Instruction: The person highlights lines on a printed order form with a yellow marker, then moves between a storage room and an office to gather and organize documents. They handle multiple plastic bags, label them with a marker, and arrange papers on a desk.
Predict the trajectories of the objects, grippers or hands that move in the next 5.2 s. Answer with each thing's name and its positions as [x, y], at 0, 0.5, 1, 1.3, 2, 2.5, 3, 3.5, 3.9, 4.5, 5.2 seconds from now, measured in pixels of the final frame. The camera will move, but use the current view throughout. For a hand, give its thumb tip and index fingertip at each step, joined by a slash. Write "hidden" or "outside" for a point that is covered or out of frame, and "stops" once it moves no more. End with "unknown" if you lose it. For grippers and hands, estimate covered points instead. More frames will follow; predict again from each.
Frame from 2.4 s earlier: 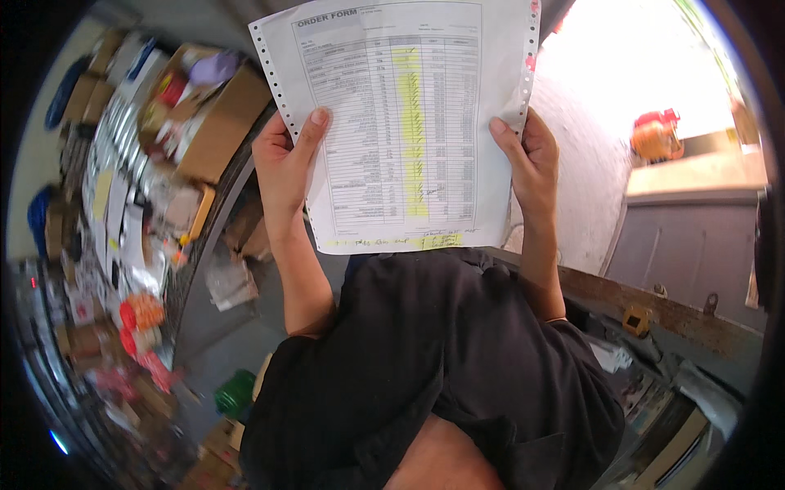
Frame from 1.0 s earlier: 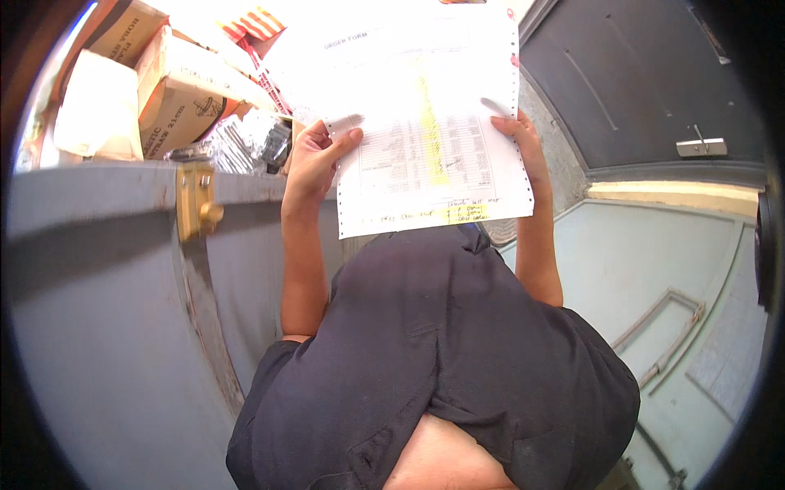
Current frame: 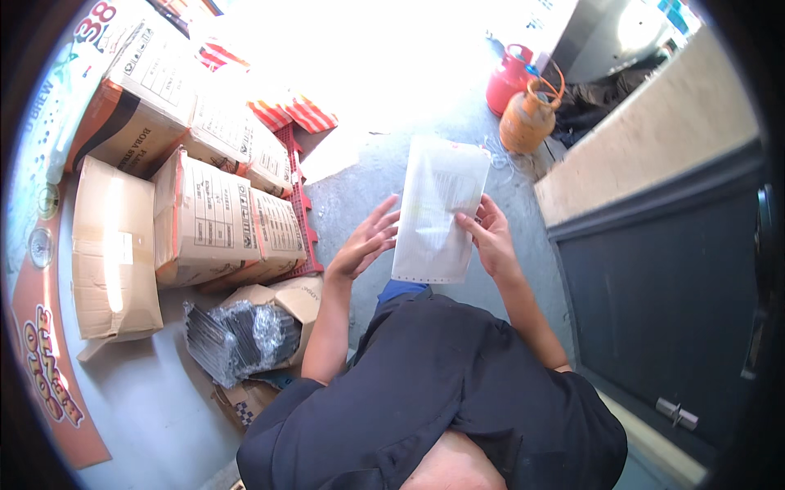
white printed order form: [439, 211] [379, 90] [359, 28] [359, 2] outside outside outside [281, 5] [284, 16] [257, 40] [246, 71]
left hand: [389, 240]/[396, 199] [360, 92]/[361, 86] [340, 22]/[350, 22] [351, 7]/[345, 9] outside outside outside [283, 4]/[280, 9] [283, 16]/[279, 22] [253, 40]/[251, 46] [240, 72]/[235, 83]
right hand: [461, 214]/[466, 192] [390, 86]/[390, 77] [380, 16]/[370, 12] outside outside outside outside [280, 2]/[277, 4] [288, 12]/[283, 14] outside [213, 91]/[212, 91]

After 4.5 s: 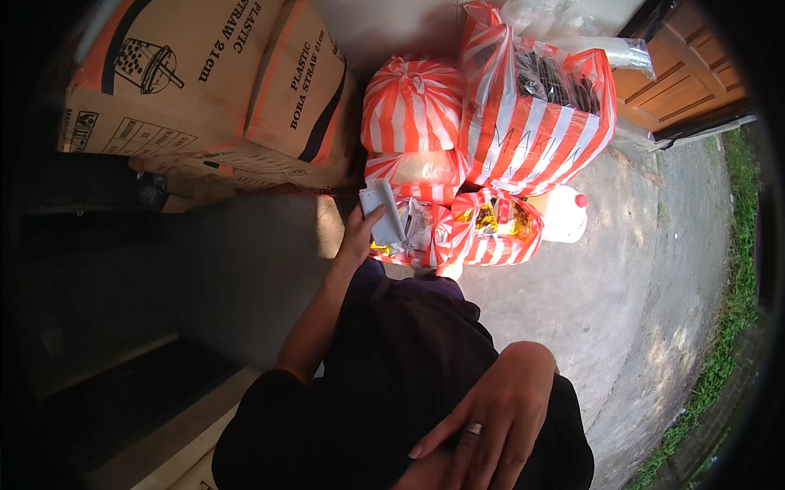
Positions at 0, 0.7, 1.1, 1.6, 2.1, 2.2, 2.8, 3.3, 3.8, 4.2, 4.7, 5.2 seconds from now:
white printed order form: [383, 213] [322, 184] [349, 123] [404, 86] [408, 81] [408, 81] [402, 92] [418, 87] hidden hidden hidden hidden
left hand: [382, 206]/[382, 196] [317, 174]/[316, 160] [342, 115]/[339, 107] [391, 87]/[402, 73] [399, 78]/[411, 77] [401, 78]/[412, 77] [398, 92]/[408, 91] [415, 86]/[418, 83] [417, 110]/[401, 107] [412, 74]/[406, 64] [272, 254]/[275, 255] [236, 302]/[240, 299]
right hand: [518, 455]/[482, 468] [406, 87]/[416, 84] [407, 116]/[409, 99] [408, 118]/[408, 100] [417, 102]/[431, 111] [408, 103]/[432, 113] [419, 97]/[426, 97] [423, 91]/[427, 93] [438, 99]/[452, 98] [397, 315]/[404, 321] [398, 316]/[401, 316] [351, 239]/[355, 240]

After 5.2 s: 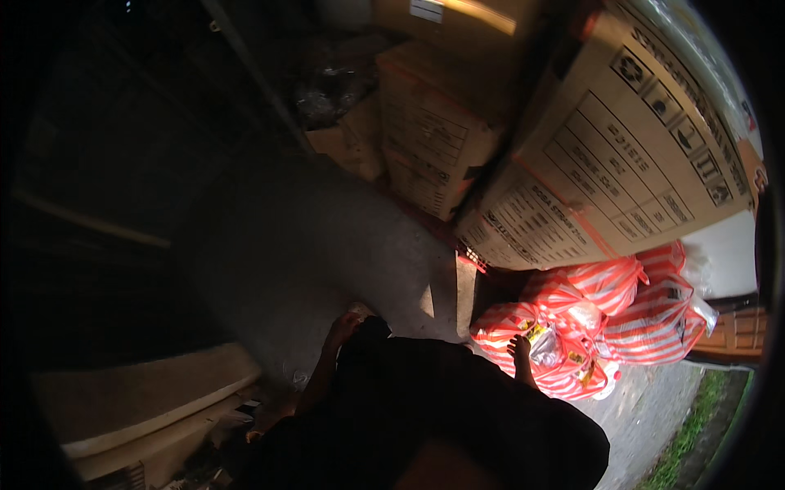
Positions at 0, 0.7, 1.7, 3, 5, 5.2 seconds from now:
left hand: [353, 315]/[355, 312] [239, 269]/[243, 270] [209, 103]/[210, 107] outside/[263, 0] outside outside
right hand: [514, 334]/[511, 335] [371, 212]/[374, 217] [263, 87]/[264, 91] [244, 67]/[245, 70] [217, 77]/[218, 81] [217, 67]/[218, 71]

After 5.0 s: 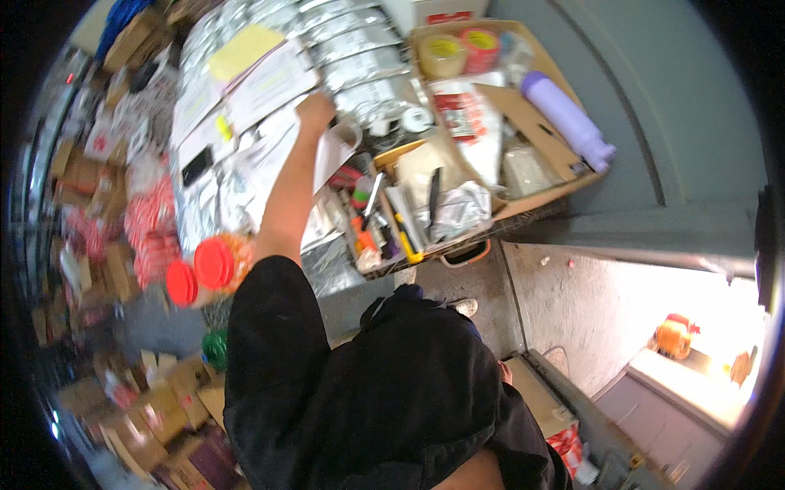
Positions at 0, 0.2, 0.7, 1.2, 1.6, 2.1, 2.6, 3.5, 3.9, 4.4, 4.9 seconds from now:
black and white marker pen: hidden hidden [560, 263] [656, 352] [695, 328] [714, 328] [732, 304] [739, 249] [748, 218] [718, 198] [704, 169]
left hand: [331, 110]/[318, 109] [298, 102]/[287, 93] [563, 268]/[560, 255] [654, 360]/[655, 356] [694, 336]/[694, 333] [713, 333]/[717, 333] [735, 306]/[736, 306] [740, 248]/[740, 245] [747, 216]/[749, 216] [719, 198]/[717, 195] [705, 168]/[704, 165]
right hand: [500, 360]/[497, 359] [499, 359]/[496, 358] [535, 363]/[533, 363] [660, 450]/[656, 438] [712, 394]/[709, 391] [717, 345]/[714, 344] [736, 314]/[734, 312] [738, 293]/[736, 291] [723, 224]/[721, 225] [716, 201]/[715, 202] [700, 141]/[701, 132]

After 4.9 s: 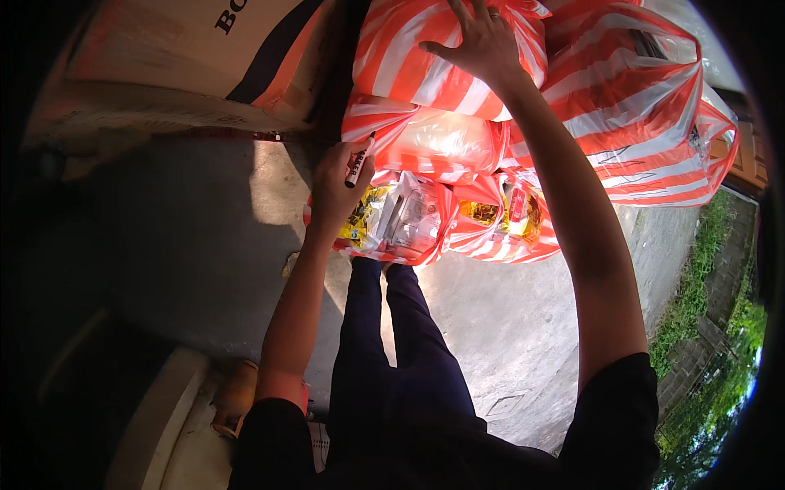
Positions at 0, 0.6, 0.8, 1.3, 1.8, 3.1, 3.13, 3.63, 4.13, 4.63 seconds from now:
black and white marker pen: [359, 162] [389, 93] [389, 89] [411, 101] [414, 102] [449, 106] [451, 106] [466, 108] [478, 108] [457, 117]
round knotted red-and-white striped bag: [448, 55] [450, 63] [452, 65] [453, 69] [452, 71] [457, 69] [457, 69] [459, 69] [460, 71] [469, 73]
left hand: [375, 159]/[371, 144] [400, 88]/[395, 79] [401, 86]/[397, 77] [421, 95]/[422, 81] [424, 93]/[423, 86] [455, 99]/[456, 88] [458, 99]/[459, 89] [472, 102]/[473, 91] [483, 100]/[484, 91] [456, 106]/[457, 97]
right hand: [442, 41]/outside outside [445, 1]/[454, 0] [440, 0]/outside [447, 1]/outside [443, 1]/outside [444, 2]/outside [466, 36]/outside [464, 30]/outside [460, 30]/outside

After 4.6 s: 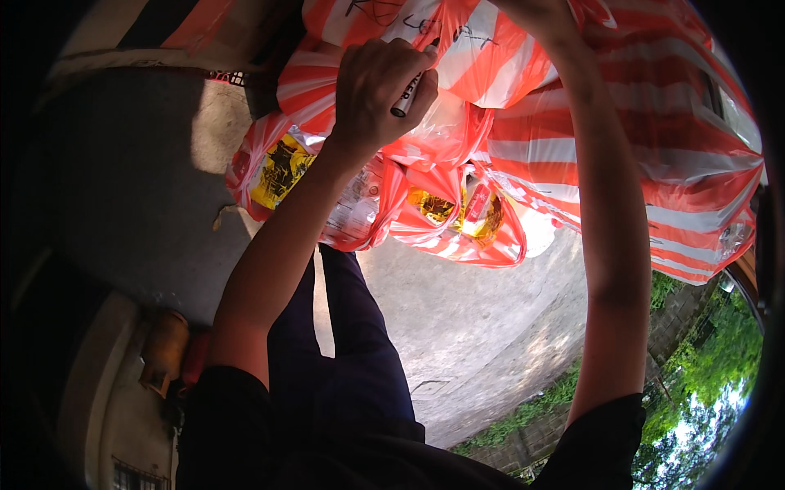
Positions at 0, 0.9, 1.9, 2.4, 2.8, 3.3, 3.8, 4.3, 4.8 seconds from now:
black and white marker pen: [413, 85] [377, 71] [417, 92] [426, 94] [401, 90] [373, 242] [280, 335] [200, 342] [136, 404]
round knotted red-and-white striped bag: [448, 29] [435, 35] [436, 35] [438, 37] [440, 40] [434, 28] outside stops
left hand: [415, 68]/[419, 56] [392, 64]/[393, 51] [431, 84]/[436, 72] [439, 85]/[444, 73] [414, 79]/[419, 68] [382, 237]/[387, 227] [289, 342]/[282, 331] [209, 347]/[204, 336] [139, 409]/[136, 396]
right hand: outside outside outside outside outside outside [446, 221]/[448, 197] [384, 344]/[396, 336] [175, 397]/[167, 391]

